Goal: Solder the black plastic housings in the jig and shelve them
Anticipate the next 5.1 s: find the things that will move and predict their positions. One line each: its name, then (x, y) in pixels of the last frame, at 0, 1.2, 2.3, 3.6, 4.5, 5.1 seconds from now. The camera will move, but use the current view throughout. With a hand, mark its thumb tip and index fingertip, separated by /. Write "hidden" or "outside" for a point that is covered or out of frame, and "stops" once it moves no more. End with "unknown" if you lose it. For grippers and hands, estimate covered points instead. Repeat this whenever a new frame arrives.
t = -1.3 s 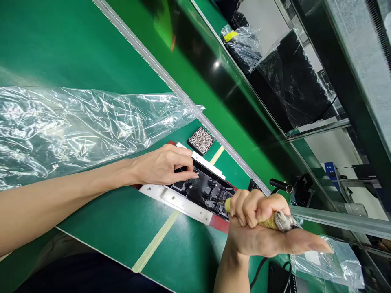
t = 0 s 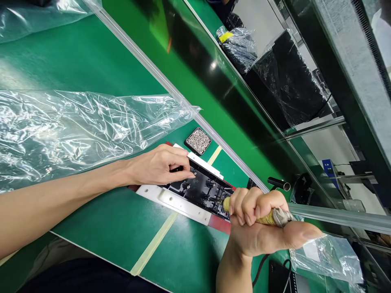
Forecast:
yellow-handled corded soldering iron: (254, 211) (254, 213) (251, 207) (248, 206) (254, 206) (273, 209)
right hand: (341, 243)/(259, 218) (291, 221)/(267, 229) (299, 203)/(263, 219) (285, 195)/(259, 216) (274, 194)/(264, 215) (319, 200)/(292, 220)

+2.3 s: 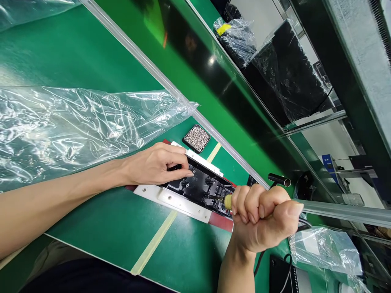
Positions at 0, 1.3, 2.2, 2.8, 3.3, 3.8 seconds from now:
yellow-handled corded soldering iron: (252, 206) (248, 205) (255, 205) (274, 207) (269, 195) (262, 191)
right hand: (302, 201)/(264, 217) (287, 193)/(260, 215) (275, 191)/(265, 213) (323, 197)/(294, 218) (321, 181)/(283, 199) (306, 175)/(274, 195)

